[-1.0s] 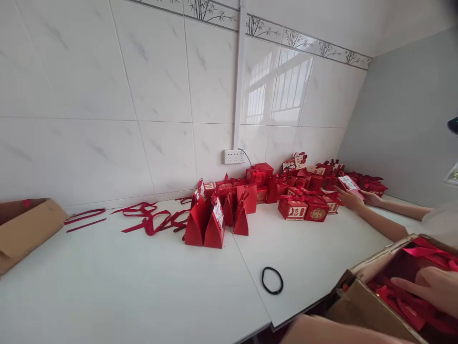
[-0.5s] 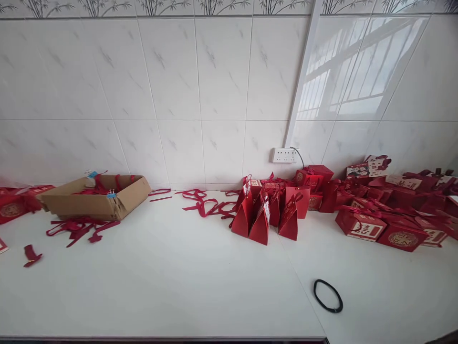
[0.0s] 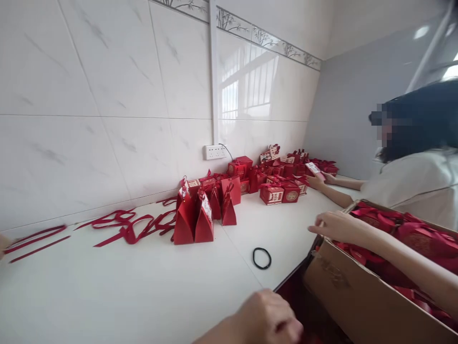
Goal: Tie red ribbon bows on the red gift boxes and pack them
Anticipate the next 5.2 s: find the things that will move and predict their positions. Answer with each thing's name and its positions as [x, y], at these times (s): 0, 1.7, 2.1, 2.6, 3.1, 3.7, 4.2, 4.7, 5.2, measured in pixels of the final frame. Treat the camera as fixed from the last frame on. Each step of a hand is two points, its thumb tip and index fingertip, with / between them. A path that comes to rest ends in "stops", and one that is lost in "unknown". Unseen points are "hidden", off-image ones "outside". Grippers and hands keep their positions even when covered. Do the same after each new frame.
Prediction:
red gift box with gold characters and ribbon bow: [271, 193] hidden [201, 286] [162, 260] stops
left hand: [300, 326]/[291, 337] [204, 278]/[202, 296] [173, 257]/[182, 261] [144, 258]/[151, 244] [148, 261]/[151, 239] [149, 258]/[147, 264] [153, 255]/[144, 270] [152, 256]/[145, 268] [149, 257]/[141, 269]

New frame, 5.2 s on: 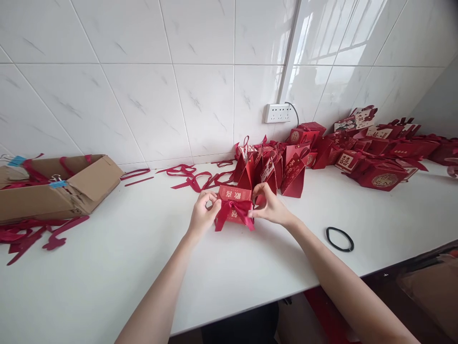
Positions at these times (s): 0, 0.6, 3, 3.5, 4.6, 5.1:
red gift box with gold characters and ribbon bow: [235, 205] [239, 196] outside hidden hidden hidden
left hand: [222, 200]/[215, 209] [243, 213]/[238, 221] unknown
right hand: [245, 214]/[252, 195] [242, 210]/[260, 179] unknown

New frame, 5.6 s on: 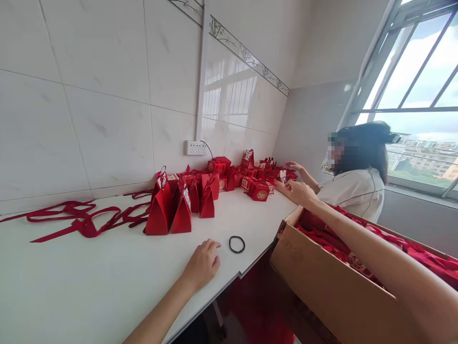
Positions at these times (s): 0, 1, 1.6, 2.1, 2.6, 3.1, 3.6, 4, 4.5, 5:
red gift box with round gold emblem and cord handle: [259, 190] hidden [223, 175] [133, 253] [138, 256] [128, 253] [133, 255] [135, 261] [137, 255] [126, 254]
left hand: [214, 254]/[221, 248] [201, 248]/[206, 247] [186, 245]/[191, 246] [83, 242]/[118, 239] [96, 239]/[124, 235] [108, 243]/[123, 236] [130, 257]/[125, 238] [130, 254]/[129, 243] [140, 263]/[127, 243] [129, 246]/[109, 239]

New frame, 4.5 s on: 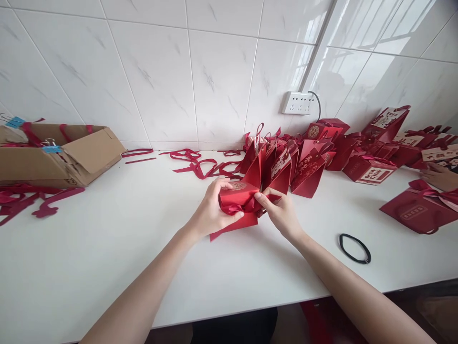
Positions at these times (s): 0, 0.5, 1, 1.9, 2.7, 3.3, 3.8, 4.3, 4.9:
red gift box with round gold emblem and cord handle: [238, 204] [229, 199] [228, 198] [238, 209] [238, 214] [241, 212] [239, 218] [239, 219] [247, 217]
left hand: [242, 213]/[232, 190] [233, 193]/[216, 181] [231, 190]/[214, 182] [243, 201]/[227, 184] [228, 189]/[222, 193] [220, 195]/[223, 195] [231, 195]/[231, 192] [227, 198]/[228, 195] [241, 201]/[231, 193]
right hand: [254, 191]/[262, 207] [247, 204]/[254, 217] [242, 213]/[249, 228] [253, 197]/[263, 212] [257, 195]/[263, 210] [255, 193]/[260, 206] [244, 205]/[233, 198] [251, 230]/[237, 228] [266, 203]/[267, 189]

